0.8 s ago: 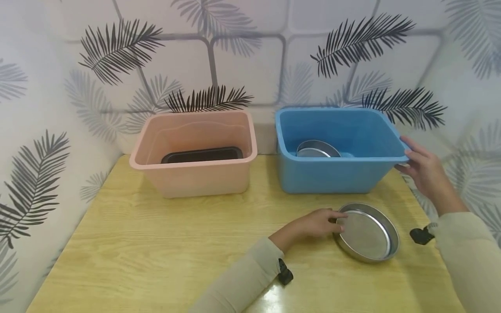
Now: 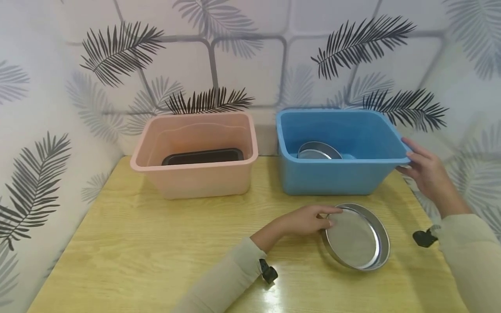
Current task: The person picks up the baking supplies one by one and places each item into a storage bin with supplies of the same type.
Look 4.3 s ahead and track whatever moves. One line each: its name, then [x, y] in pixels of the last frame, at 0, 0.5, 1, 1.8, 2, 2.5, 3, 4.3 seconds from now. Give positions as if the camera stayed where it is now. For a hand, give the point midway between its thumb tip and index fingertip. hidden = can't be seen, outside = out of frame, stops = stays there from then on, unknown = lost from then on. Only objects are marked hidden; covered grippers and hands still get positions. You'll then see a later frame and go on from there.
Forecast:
round metal flour sieve: [356, 237] [357, 224] [355, 195] [340, 145] [336, 138] [329, 133] [330, 142] hidden
left hand: [333, 212] [331, 197] [327, 173] [315, 133] [312, 127] [308, 123] [315, 132] unknown

